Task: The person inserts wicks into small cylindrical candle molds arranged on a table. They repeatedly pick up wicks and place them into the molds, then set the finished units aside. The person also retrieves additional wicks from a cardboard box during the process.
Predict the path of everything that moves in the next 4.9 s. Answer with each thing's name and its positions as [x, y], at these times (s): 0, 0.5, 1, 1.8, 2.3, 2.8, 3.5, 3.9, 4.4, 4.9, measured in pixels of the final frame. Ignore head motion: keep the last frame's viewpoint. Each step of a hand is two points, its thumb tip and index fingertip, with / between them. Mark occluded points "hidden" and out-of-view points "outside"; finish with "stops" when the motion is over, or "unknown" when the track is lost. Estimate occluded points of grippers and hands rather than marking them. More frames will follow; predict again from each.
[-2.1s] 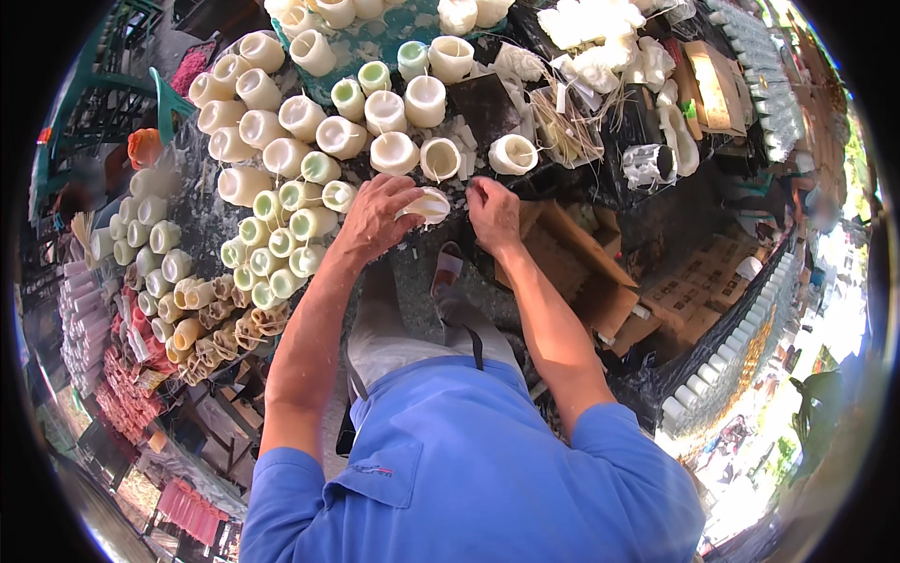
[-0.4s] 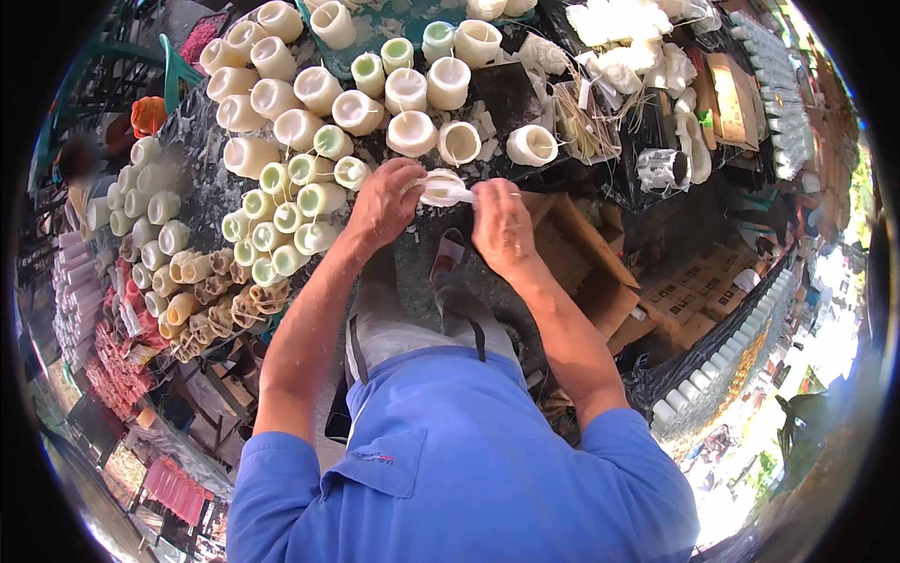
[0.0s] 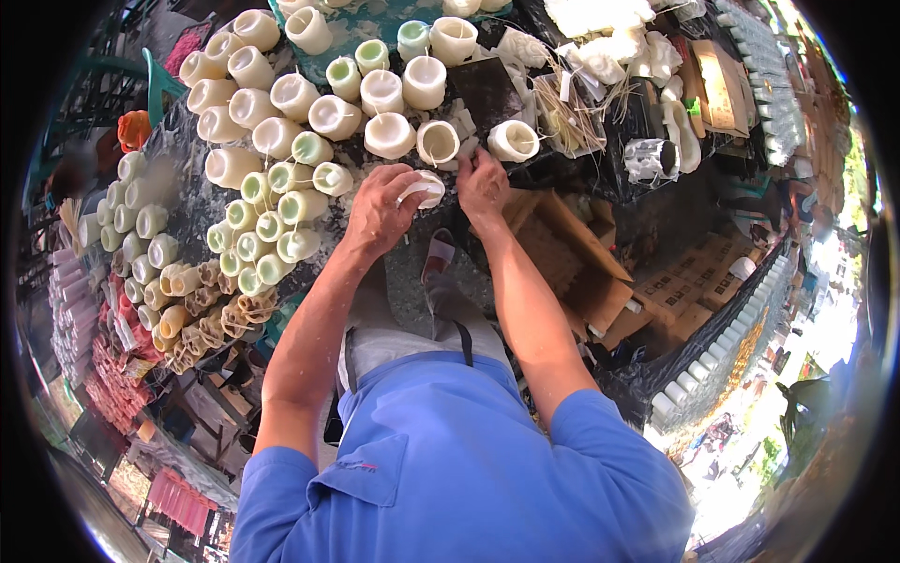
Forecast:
short white wax strip: [467, 149] [473, 155] [477, 169] [415, 189] [421, 186] [422, 189] [423, 191] [423, 189] [433, 182] [423, 263]
left hand: [423, 197]/[418, 177] [413, 203]/[410, 184] [399, 210]/[398, 190] [414, 206]/[402, 178] [419, 202]/[405, 178] [418, 209]/[408, 169] [419, 212]/[417, 175] [419, 211]/[415, 174] [421, 209]/[412, 167] [424, 265]/[427, 259]
right hand: [463, 159]/[474, 154] [468, 158]/[479, 151] [477, 178]/[477, 165] [434, 197]/[428, 186] [437, 198]/[430, 192] [438, 213]/[440, 184] [435, 207]/[440, 178] [443, 198]/[443, 179] [451, 187]/[452, 177] [428, 270]/[430, 268]

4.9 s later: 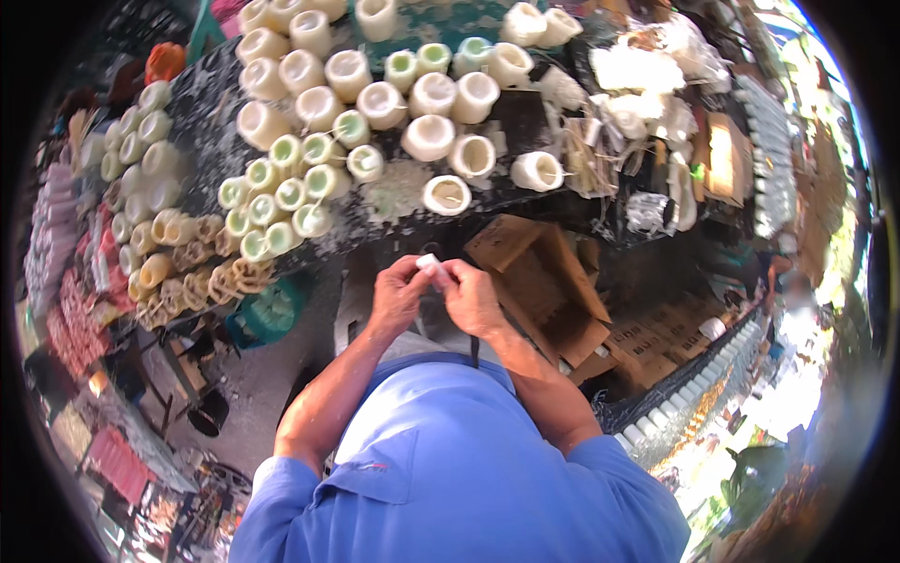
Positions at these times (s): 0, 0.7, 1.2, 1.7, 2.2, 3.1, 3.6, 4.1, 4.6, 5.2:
short white wax strip: [430, 266] [466, 295] [465, 300] [451, 284] [450, 192] [445, 192] [449, 192] [445, 194] stops
left hand: [431, 269]/[434, 264] [457, 287]/[457, 292] [449, 292]/[449, 299] [450, 293]/[442, 281] [432, 206]/[423, 174] [433, 194]/[430, 183] [431, 188]/[427, 182] [432, 193]/[424, 181] [426, 214]/[418, 181] [443, 217]/[432, 172]
right hand: [436, 273]/[437, 272] [456, 309]/[470, 280] [459, 318]/[472, 287] [464, 291]/[464, 272] [460, 199]/[460, 188] [465, 202]/[460, 192] [468, 197]/[464, 197] [462, 196]/[463, 194] [457, 197]/[460, 192] [449, 199]/[455, 193]

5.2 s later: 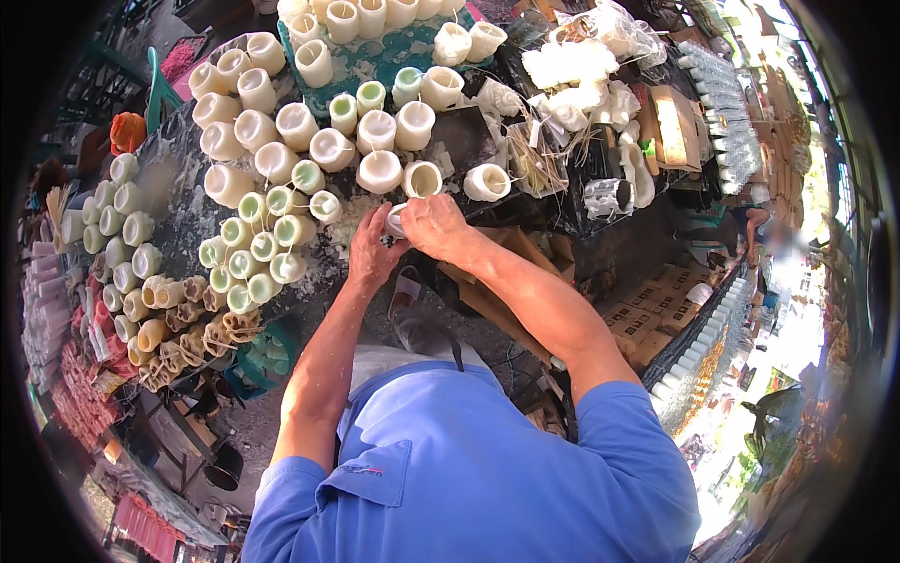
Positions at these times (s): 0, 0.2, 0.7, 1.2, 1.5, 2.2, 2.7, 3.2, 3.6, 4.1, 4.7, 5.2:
flat metal scraper: [463, 137] [463, 137] [463, 137] [466, 129] [536, 91] [495, 88] stops
short white wax strip: [399, 220] [395, 220] [402, 244] [348, 272] [347, 269] [355, 279] [354, 279] [378, 220] [367, 262] [327, 291] [310, 292] [323, 284]
long white wax strip: hidden hidden hidden hidden hidden [464, 129] [494, 95] [423, 246] [398, 273] [357, 295] [333, 296] [339, 299]
left hand: [408, 242]/[390, 202] [410, 241]/[389, 201] [408, 251]/[413, 237] [361, 277]/[358, 266] [355, 273]/[356, 268] [365, 278]/[362, 275] [367, 278]/[361, 273] [397, 226]/[388, 212] [382, 264]/[378, 248] [338, 282]/[343, 277] [320, 284]/[326, 281] [335, 286]/[338, 277]
right hand: [409, 225]/[414, 218] [406, 222]/[410, 216] [425, 244]/[422, 236] [469, 131]/[490, 119] [548, 92]/[563, 89] [467, 126]/[473, 117] [482, 97]/[489, 95] [419, 228]/[395, 220] [397, 307]/[373, 266] [358, 293]/[360, 299] [370, 310]/[368, 315] [351, 297]/[346, 287]

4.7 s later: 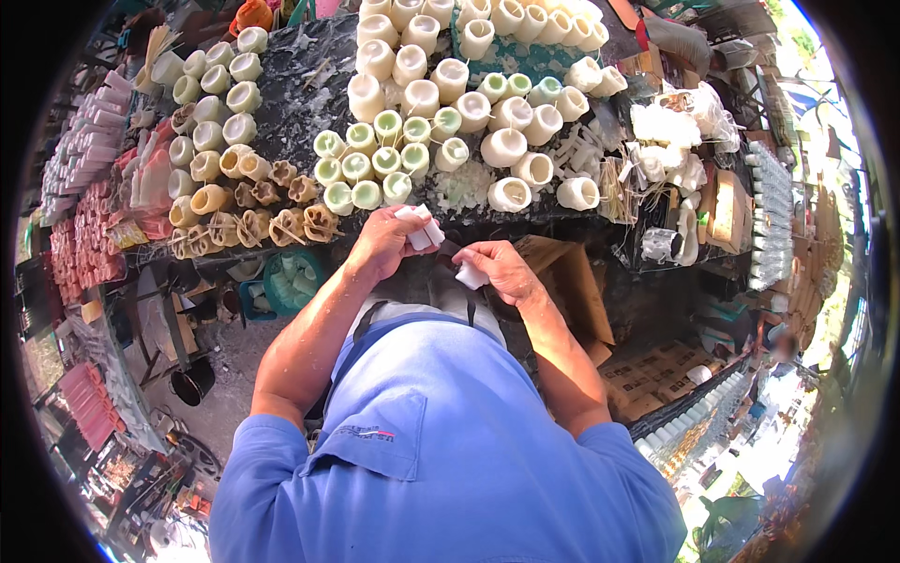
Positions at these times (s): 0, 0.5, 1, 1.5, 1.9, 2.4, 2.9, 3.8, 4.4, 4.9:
short white wax strip: [409, 218] [425, 216] [442, 224] [456, 238] [450, 226] [459, 236] [436, 226] [422, 224] [425, 223] [507, 210]
long white wax strip: [429, 229] [433, 234] [450, 244] [470, 227] [487, 227] [497, 240] [459, 224] [433, 229] [443, 249] [571, 160]
left hand: [424, 214]/[427, 215] [437, 220]/[439, 215] [454, 229]/[459, 224] [462, 215]/[466, 221] [481, 241]/[479, 216] [490, 252]/[488, 230] [461, 236]/[451, 222] [440, 225]/[420, 215] [440, 227]/[430, 229] [523, 216]/[511, 198]
right hand: [459, 255]/[451, 260] [447, 236]/[443, 227] [462, 265]/[453, 210] [473, 253]/[480, 219] [492, 246]/[496, 221] [506, 254]/[508, 230] [512, 237]/[505, 236] [474, 243]/[471, 242] [434, 244]/[430, 243] [578, 169]/[580, 170]

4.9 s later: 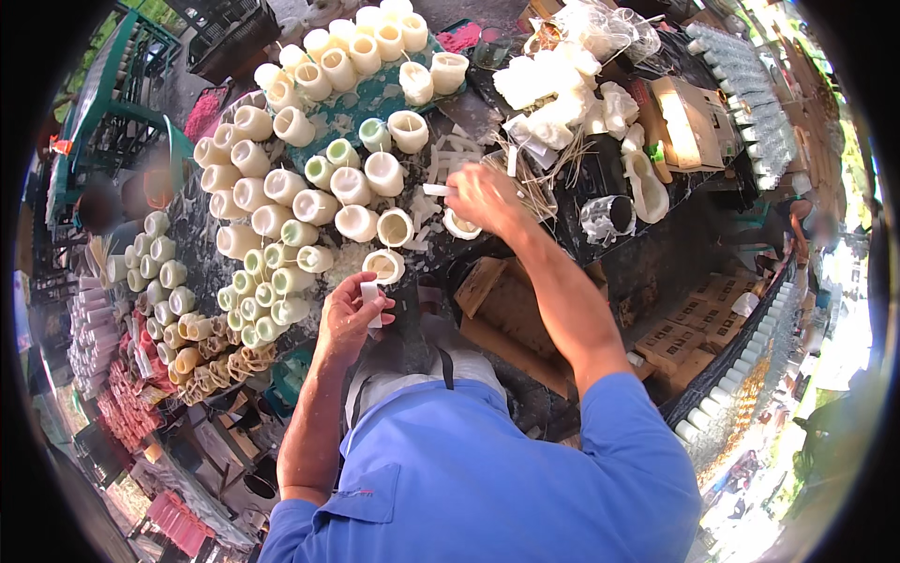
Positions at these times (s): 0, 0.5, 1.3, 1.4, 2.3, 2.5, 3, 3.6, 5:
flat metal scraper: [468, 118] [468, 118] [468, 118] [468, 118] [468, 118] [468, 118] [468, 118] [490, 114] [351, 316]
short white wax strip: [370, 296] [357, 339] [335, 312] [333, 313] [325, 320] [326, 320] [345, 336] [366, 331] [354, 329]
left hand: [383, 297]/[376, 276] [363, 334]/[356, 320] [334, 315]/[336, 295] [332, 316]/[334, 295] [329, 322]/[329, 301] [331, 322]/[333, 301] [352, 342]/[358, 333] [366, 324]/[369, 319] [355, 322]/[359, 320]
right hand: [446, 196]/[456, 193] [453, 162]/[452, 158] [340, 304]/[342, 298] [337, 307]/[340, 299] [336, 290]/[336, 292] [333, 295]/[335, 291] [366, 287]/[366, 271] [480, 115]/[494, 93] [377, 315]/[383, 311]

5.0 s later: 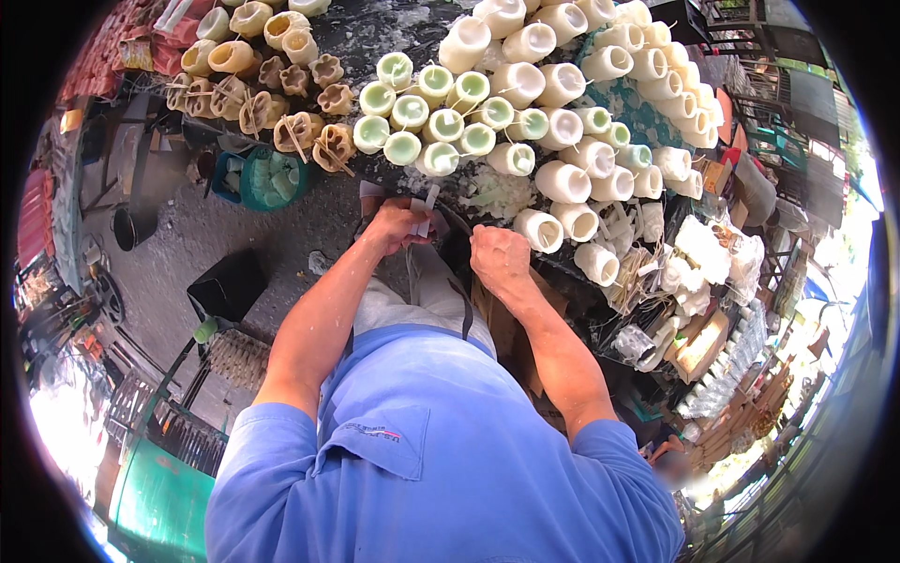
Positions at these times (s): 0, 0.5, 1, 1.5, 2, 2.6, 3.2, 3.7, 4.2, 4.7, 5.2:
flat metal scraper: [453, 217] [443, 213] [441, 212] [438, 213] [502, 233] [649, 298] [666, 215] [667, 204] [675, 202] stops
short white wax strip: [419, 215] [420, 218] [421, 219] [421, 220] [417, 213] [459, 194] [472, 236] [471, 258] [464, 255] [480, 261] [593, 258]
narrow white wax strip: [429, 205] [429, 205] [429, 205] [428, 206] [426, 214] [469, 204] [484, 249] [481, 271] [468, 264] [481, 271] [611, 274]
white wax strip: hidden hidden hidden hidden hidden hidden hidden hidden [608, 217] [639, 227] [615, 291]
left hand: [430, 214]/[431, 214] [430, 211]/[430, 210] [431, 210]/[432, 210] [431, 209]/[430, 211] [428, 223]/[425, 217] [468, 221]/[467, 203] [479, 263]/[482, 240] [475, 288]/[486, 263] [474, 277]/[474, 259] [503, 284]/[495, 270] [613, 282]/[614, 270]
right hand: [473, 240]/[482, 244] [474, 238]/[478, 237] [473, 238]/[476, 237] [465, 235]/[468, 236] [496, 250]/[504, 260] [615, 292]/[610, 297] [630, 226]/[629, 227] [631, 219]/[629, 215] [616, 221]/[620, 219] [640, 227]/[637, 222] [623, 287]/[608, 270]

